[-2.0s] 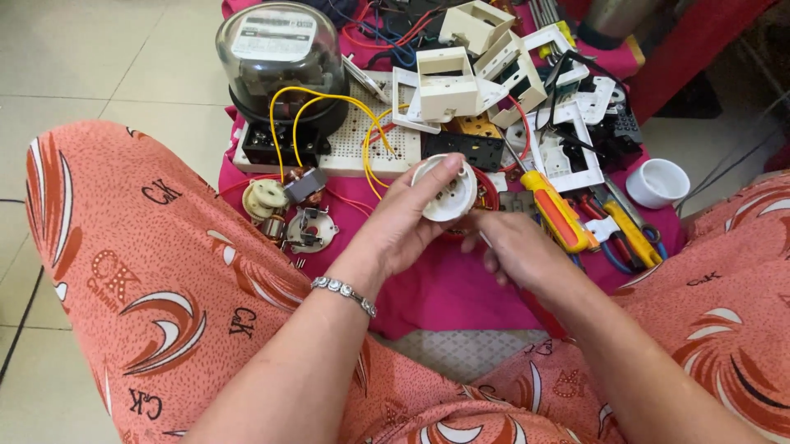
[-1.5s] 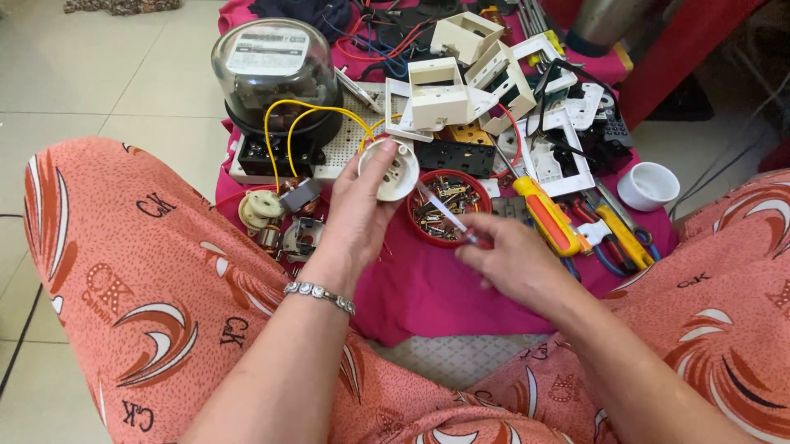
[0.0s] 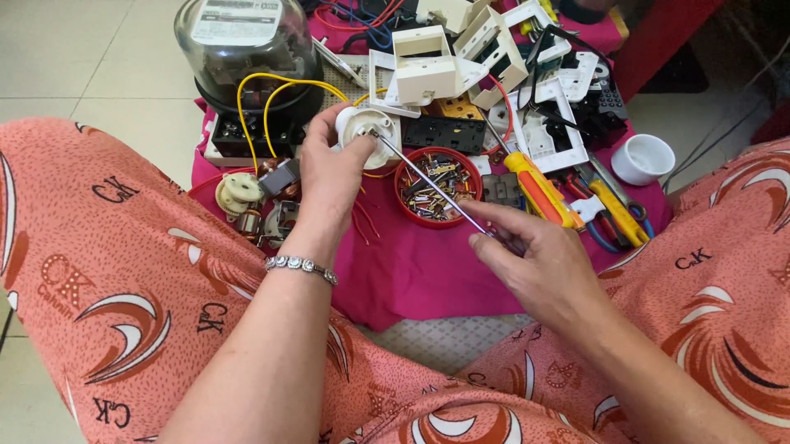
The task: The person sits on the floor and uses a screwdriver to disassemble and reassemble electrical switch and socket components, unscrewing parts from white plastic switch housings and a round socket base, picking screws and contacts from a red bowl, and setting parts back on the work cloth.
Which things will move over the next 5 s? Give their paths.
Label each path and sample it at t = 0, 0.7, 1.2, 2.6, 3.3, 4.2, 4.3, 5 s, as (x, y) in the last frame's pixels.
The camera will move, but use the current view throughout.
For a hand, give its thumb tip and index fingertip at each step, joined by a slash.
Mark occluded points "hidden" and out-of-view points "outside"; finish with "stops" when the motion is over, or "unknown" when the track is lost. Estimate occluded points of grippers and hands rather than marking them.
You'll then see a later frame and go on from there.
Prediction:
left hand: (371, 144)/(350, 109) (370, 148)/(354, 109) (366, 149)/(352, 107) (362, 145)/(347, 104) (366, 145)/(350, 104) (368, 147)/(354, 102) (368, 144)/(353, 101) (356, 140)/(334, 95)
right hand: (478, 246)/(466, 211) (488, 230)/(462, 212) (479, 226)/(465, 235) (470, 233)/(481, 230) (488, 211)/(474, 249) (476, 227)/(470, 224) (476, 226)/(467, 220) (470, 230)/(459, 216)

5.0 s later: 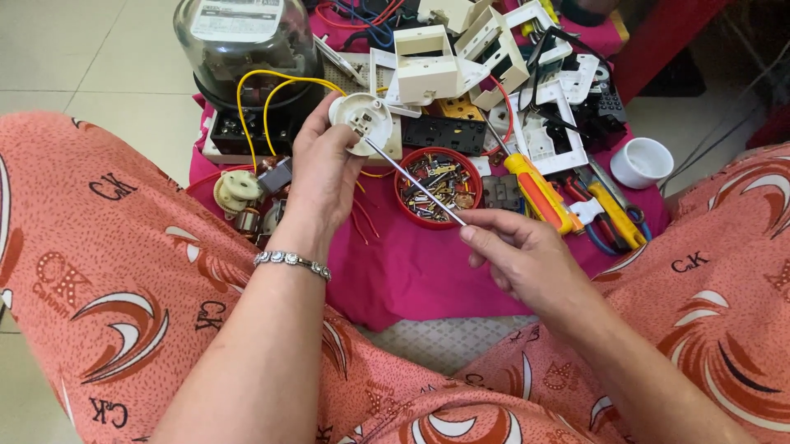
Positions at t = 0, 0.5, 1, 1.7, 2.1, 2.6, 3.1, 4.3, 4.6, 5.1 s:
white round bulb socket: (362, 123) (364, 125) (367, 126) (368, 124) (370, 124) (369, 125) (368, 124) (356, 118) (361, 122) (368, 141)
long screwdriver with red handle: (456, 218) (454, 215) (449, 217) (445, 221) (450, 218) (449, 220) (450, 216) (463, 190) (457, 205) (464, 193)
left hand: (357, 138)/(335, 93) (357, 141)/(339, 93) (360, 143)/(345, 86) (359, 143)/(345, 82) (358, 141)/(352, 86) (357, 142)/(350, 86) (355, 139)/(348, 85) (345, 114)/(339, 94) (347, 92)/(355, 104) (319, 97)/(371, 129)
right hand: (470, 231)/(459, 217) (468, 230)/(460, 217) (468, 224)/(456, 222) (475, 230)/(456, 241) (480, 222)/(458, 252) (463, 238)/(459, 242) (461, 249)/(471, 239) (479, 214)/(464, 217) (467, 224)/(455, 228) (473, 217)/(463, 212)

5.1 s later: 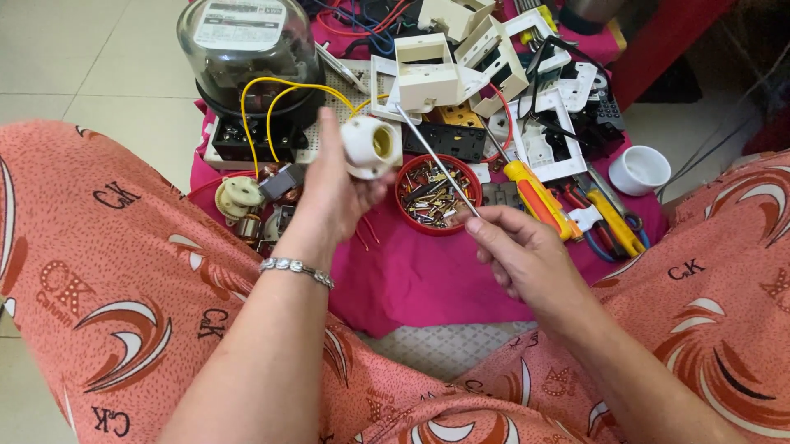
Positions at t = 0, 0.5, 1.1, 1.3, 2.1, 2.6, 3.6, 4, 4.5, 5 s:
white round bulb socket: (369, 146) (436, 229) (443, 220) (468, 211) (464, 194) (357, 136) (358, 139) (363, 144) (369, 145) (377, 146)
long screwdriver with red handle: (465, 199) (461, 207) (466, 207) (480, 186) (489, 191) (455, 213) (446, 230) (452, 232) (455, 238) (453, 242)
left hand: (321, 102)/(372, 133) (442, 195)/(426, 225) (443, 164)/(429, 215) (459, 177)/(455, 195) (456, 185)/(452, 187) (329, 124)/(345, 134) (330, 125)/(345, 139) (338, 128)/(350, 144) (345, 128)/(352, 140) (363, 135)/(365, 138)
right hand: (474, 222)/(464, 217) (451, 245)/(462, 245) (467, 231)/(468, 242) (489, 224)/(490, 239) (485, 219)/(486, 228) (462, 236)/(455, 206) (456, 254)/(444, 217) (458, 252)/(446, 220) (459, 241)/(449, 215) (460, 244)/(446, 227)

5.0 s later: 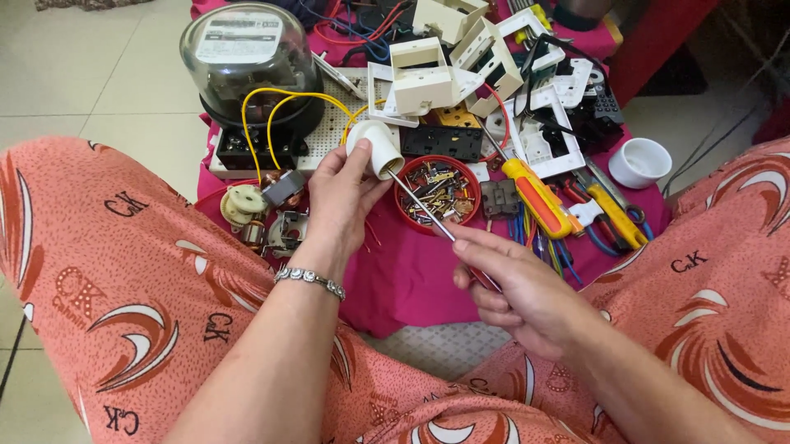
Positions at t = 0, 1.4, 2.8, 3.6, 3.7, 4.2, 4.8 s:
white round bulb socket: (375, 150) (376, 150) (386, 165) (392, 168) (394, 168) stops
long screwdriver with red handle: (454, 241) (462, 244) (466, 258) (470, 257) stops
left hand: (361, 140)/(363, 143) (365, 143)/(367, 147) (385, 153)/(377, 152) (393, 155)/(385, 153) (394, 156)/(386, 154) (397, 159)/(388, 157) (404, 162)/(392, 158)
right hand: (461, 243)/(447, 226) (463, 260)/(450, 236) (470, 252)/(454, 256) (464, 257)/(459, 253) (464, 254)/(461, 251) (461, 255)/(457, 244) (465, 249)/(459, 245)

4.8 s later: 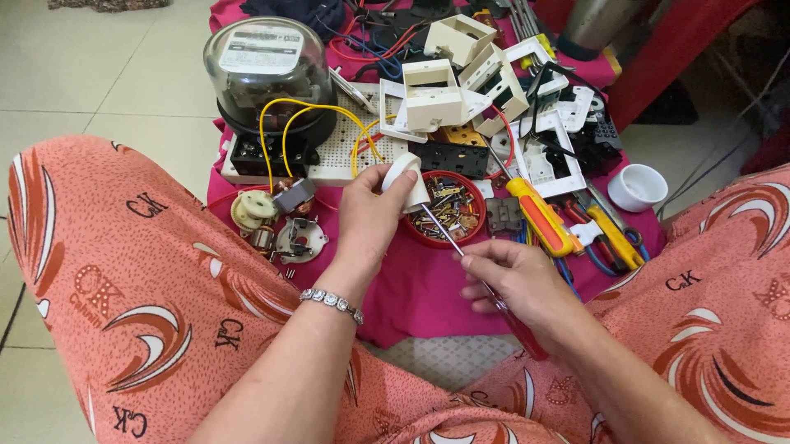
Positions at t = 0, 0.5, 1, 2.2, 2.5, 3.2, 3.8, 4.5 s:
white round bulb socket: (406, 181) (412, 181) (416, 180) (381, 163) (385, 170) (388, 176) (366, 167) (366, 168)
long screwdriver with red handle: (476, 271) (480, 270) (482, 270) (427, 216) (430, 216) (431, 217) (433, 221) (440, 228)
left hand: (412, 177)/(400, 172) (416, 176)/(406, 172) (415, 182)/(408, 172) (381, 164)/(367, 155) (386, 169)/(372, 158) (385, 174)/(373, 167) (348, 158)/(352, 166) (363, 167)/(354, 159)
right hand: (468, 264)/(461, 259) (472, 255)/(461, 262) (472, 255)/(465, 259) (432, 222)/(429, 223) (439, 221)/(431, 225) (442, 228)/(433, 221) (445, 234)/(435, 227) (451, 236)/(444, 237)

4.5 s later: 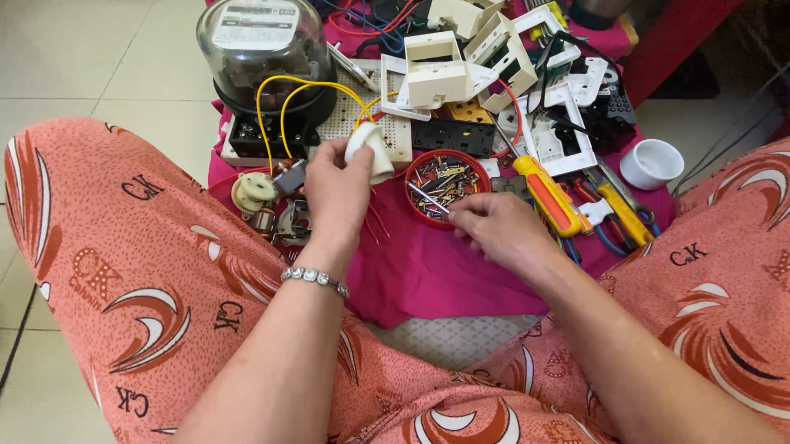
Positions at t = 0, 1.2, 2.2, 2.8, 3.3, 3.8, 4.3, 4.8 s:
white round bulb socket: (370, 152) (352, 150) (408, 178) (402, 162) (439, 145) (444, 173) (380, 237) (395, 248)
long screwdriver with red handle: (447, 212) (436, 212) (468, 210) (422, 170) (472, 214) (495, 206) (416, 213) (478, 173)
small metal screw: hidden hidden hidden hidden hidden hidden (364, 151) (407, 161)
left hand: (367, 151)/(357, 143) (327, 142)/(348, 153) (393, 152)/(400, 166) (377, 158)/(389, 164) (382, 167)/(397, 161) (367, 201)/(389, 200) (351, 147)/(357, 125) (349, 137)/(397, 133)
right hand: (459, 220)/(451, 221) (448, 217)/(437, 219) (419, 178)/(433, 158) (409, 203)/(410, 130) (426, 169)/(468, 121) (441, 169)/(461, 165) (388, 240)/(400, 219) (433, 177)/(434, 168)

